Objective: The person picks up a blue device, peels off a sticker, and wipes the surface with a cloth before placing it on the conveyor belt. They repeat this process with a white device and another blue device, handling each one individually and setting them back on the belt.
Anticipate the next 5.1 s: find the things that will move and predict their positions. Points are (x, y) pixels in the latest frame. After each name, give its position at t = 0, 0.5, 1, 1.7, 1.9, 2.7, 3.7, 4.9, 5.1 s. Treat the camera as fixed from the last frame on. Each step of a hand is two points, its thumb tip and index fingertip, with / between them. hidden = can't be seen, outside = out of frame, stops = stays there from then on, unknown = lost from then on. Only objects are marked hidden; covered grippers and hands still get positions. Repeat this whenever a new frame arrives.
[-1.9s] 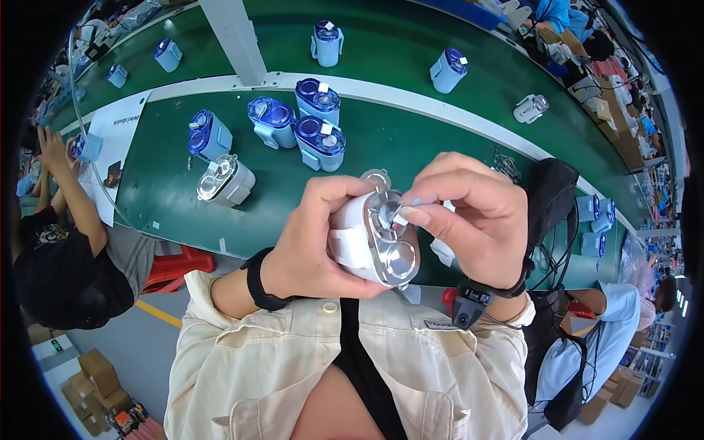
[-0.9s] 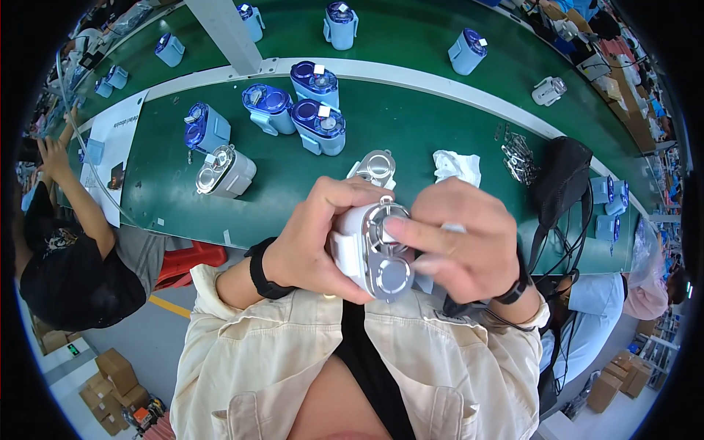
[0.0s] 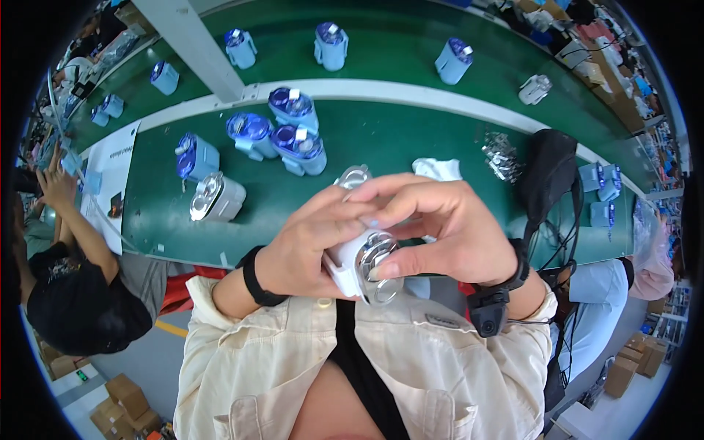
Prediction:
white device with silver top: (364, 264) (380, 62) (429, 40) stops
light blue device with dark blue top: (453, 60) (453, 60) (459, 68) (321, 216) (308, 219) (315, 235) (329, 209) (478, 60) (478, 60)
light blue device with dark blue top: (330, 46) (330, 46) (330, 46) (330, 46) (330, 46) (330, 46) (330, 46) (377, 78) (316, 225)
left hand: (372, 296)/(370, 220) (384, 209)/(295, 118) (293, 208)/(200, 164) (363, 276)/(318, 137) (352, 226)/(275, 139) (363, 260)/(310, 157) (381, 250)/(307, 133) (310, 213)/(223, 125) (339, 270)/(310, 132)
right hand: (388, 270)/(363, 212) (385, 97)/(395, 49) (445, 52)/(479, 29) (374, 260)/(343, 158) (342, 238)/(346, 182) (349, 228)/(336, 201) (348, 248)/(328, 145) (395, 96)/(385, 27) (371, 250)/(270, 139)

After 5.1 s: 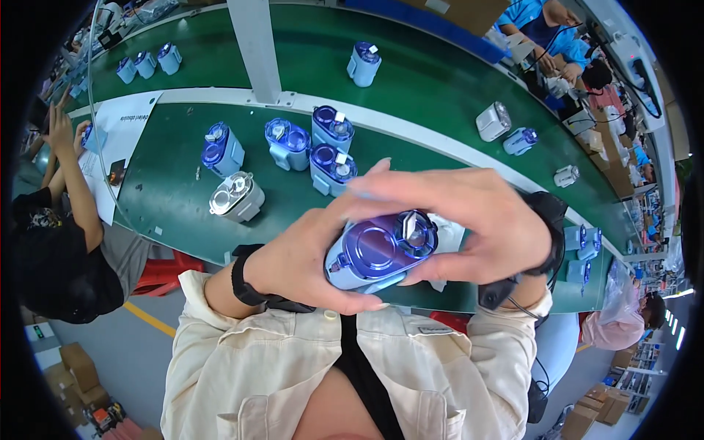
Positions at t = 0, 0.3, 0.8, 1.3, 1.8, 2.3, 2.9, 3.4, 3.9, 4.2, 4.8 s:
light blue device with dark blue top: (380, 251) (382, 253) (388, 237) (392, 243) (377, 242) (407, 256) (402, 247) (478, 119) (494, 112) stops
light blue device with dark blue top: (364, 64) (364, 64) (364, 64) (364, 64) (364, 64) (364, 64) (364, 64) (364, 64) (364, 64) (421, 77) (361, 243)
left hand: (373, 292)/(376, 162) (371, 290)/(385, 180) (374, 235)/(352, 162) (378, 241)/(348, 169) (368, 238)/(333, 168) (386, 250)/(357, 180) (395, 253)/(363, 167) (395, 228)/(346, 148) (317, 202)/(241, 149) (334, 216)/(263, 136) (358, 288)/(366, 175)
right hand: (419, 279)/(374, 168) (422, 243)/(411, 209) (404, 218)/(411, 213) (407, 238)/(412, 214) (425, 243)/(396, 191) (407, 252)/(372, 207) (427, 257)/(432, 180) (453, 126)/(468, 86) (444, 87)/(476, 61) (412, 102)/(436, 62) (400, 237)/(394, 210)

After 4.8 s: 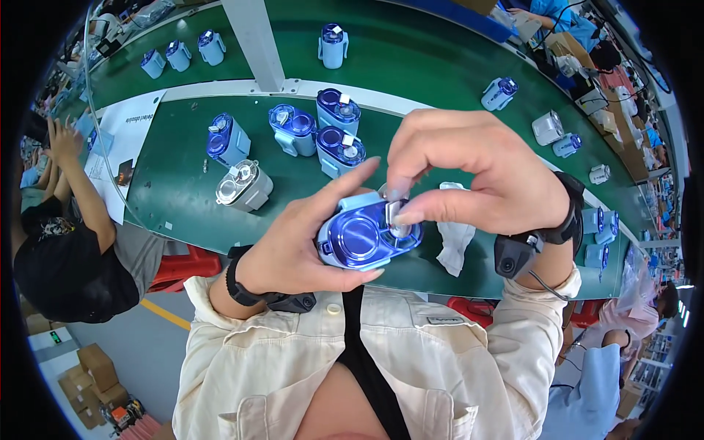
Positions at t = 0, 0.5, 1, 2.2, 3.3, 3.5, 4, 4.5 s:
light blue device with dark blue top: (368, 231) (357, 206) (362, 205) (389, 217) (450, 77) (468, 77) (483, 89) (483, 89)
white device with silver top: (382, 210) (382, 210) (382, 210) (382, 210) (382, 210) (382, 210) (383, 215) (381, 225)
left hand: (371, 278)/(373, 158) (365, 212)/(322, 131) (365, 210)/(315, 140) (368, 223)/(314, 143) (387, 223)/(317, 123) (376, 250)/(355, 157) (397, 243)/(382, 181) (388, 260)/(378, 172)
right hand: (411, 222)/(403, 193) (393, 199)/(404, 187) (398, 209)/(398, 191) (385, 203)/(348, 163) (437, 80)/(454, 55) (457, 71)/(485, 65) (404, 220)/(415, 149) (403, 256)/(387, 179)

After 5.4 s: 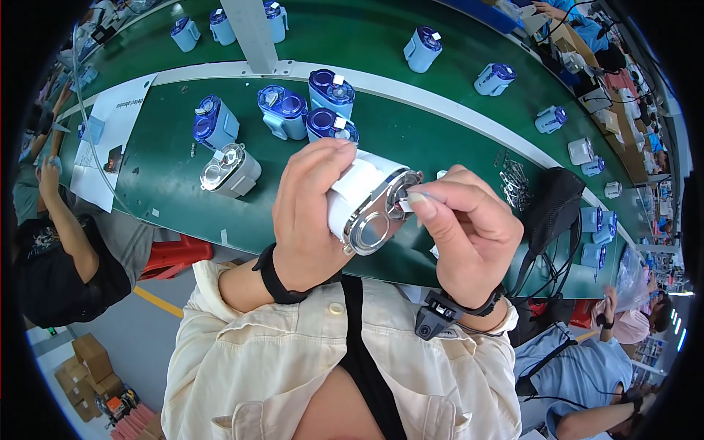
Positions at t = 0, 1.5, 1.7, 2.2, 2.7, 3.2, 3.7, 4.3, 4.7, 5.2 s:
white device with silver top: (372, 203) (373, 219) (360, 228) (369, 219) (378, 215) (374, 214) (372, 209) (377, 206) (372, 207) (391, 219)
left hand: (381, 201)/(352, 147) (394, 245)/(367, 149) (396, 261)/(375, 173) (396, 237)/(379, 170) (401, 229)/(383, 164) (400, 230)/(381, 161) (401, 230)/(375, 155) (398, 221)/(381, 157) (399, 238)/(375, 160) (401, 249)/(393, 176)
right hand: (409, 206)/(417, 189) (399, 182)/(360, 159) (406, 199)/(384, 168) (423, 243)/(400, 200) (422, 232)/(405, 189) (407, 219)/(407, 184) (409, 209)/(398, 173) (413, 223)/(394, 179) (401, 204)/(385, 147) (391, 212)/(372, 151)

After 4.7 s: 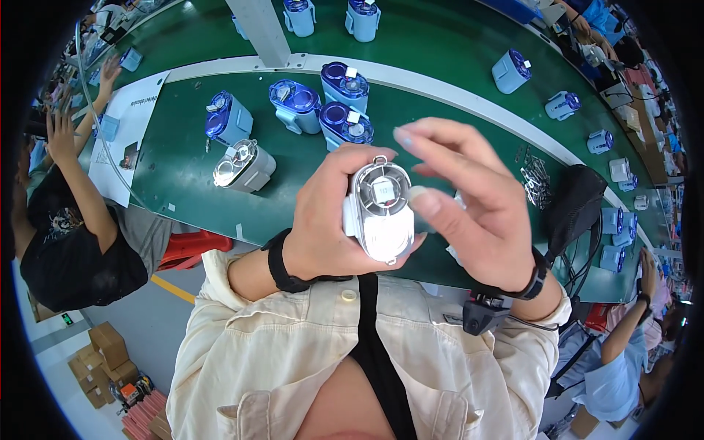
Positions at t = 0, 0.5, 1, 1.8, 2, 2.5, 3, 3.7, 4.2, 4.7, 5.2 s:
white device with silver top: (380, 211) (398, 226) (426, 190) (561, 118) stops
light blue device with dark blue top: (510, 70) (510, 70) (510, 70) (542, 90) (538, 113) (375, 231) (366, 222) (373, 219) (380, 231) (378, 230) (414, 163)
left hand: (415, 242)/(387, 158) (416, 253)/(408, 175) (432, 231)/(405, 132) (383, 210)/(330, 119) (403, 226)/(371, 116) (384, 258)/(392, 156) (381, 233)/(367, 155) (382, 216)/(356, 156) (388, 215)/(356, 163) (399, 222)/(365, 163) (418, 211)/(380, 133)
right hand: (414, 208)/(396, 145) (403, 216)/(384, 149) (433, 161)/(410, 120) (536, 85)/(572, 75) (524, 123)/(563, 69) (444, 231)/(429, 171) (408, 208)/(413, 199) (403, 228)/(407, 195) (391, 206)/(354, 167) (398, 201)/(352, 150) (447, 133)/(414, 110)

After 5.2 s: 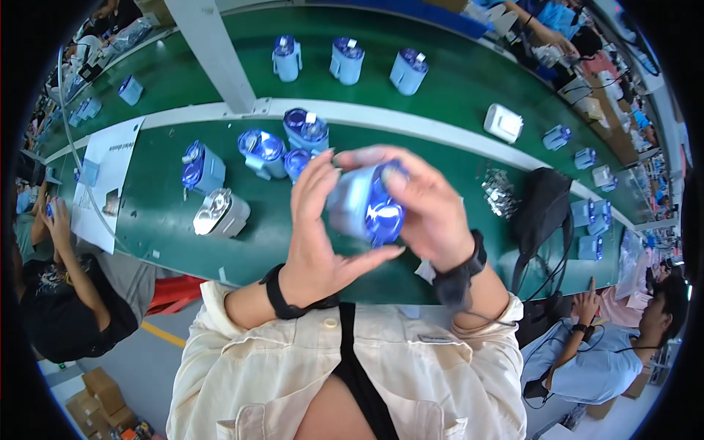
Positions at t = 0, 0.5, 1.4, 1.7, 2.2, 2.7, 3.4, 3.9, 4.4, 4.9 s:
light blue device with dark blue top: (368, 203) (467, 103) stops
light blue device with dark blue top: (408, 71) (408, 71) (351, 238) (351, 251) (356, 266) (346, 252) (346, 260) (341, 251) (346, 266) (354, 268)
left hand: (384, 243)/(338, 178) (312, 244)/(238, 192) (367, 271)/(312, 172) (368, 284)/(318, 182) (370, 302)/(338, 194) (369, 283)/(327, 190) (370, 287)/(326, 192) (362, 284)/(319, 187) (373, 284)/(312, 188) (372, 290)/(329, 184)
right hand: (400, 170)/(368, 151) (457, 61)/(472, 52) (375, 260)/(378, 208) (371, 250)/(371, 231) (385, 262)/(376, 237) (383, 270)/(364, 231) (370, 260)/(361, 235) (369, 258)/(352, 233) (353, 257)/(325, 202) (372, 249)/(337, 216)

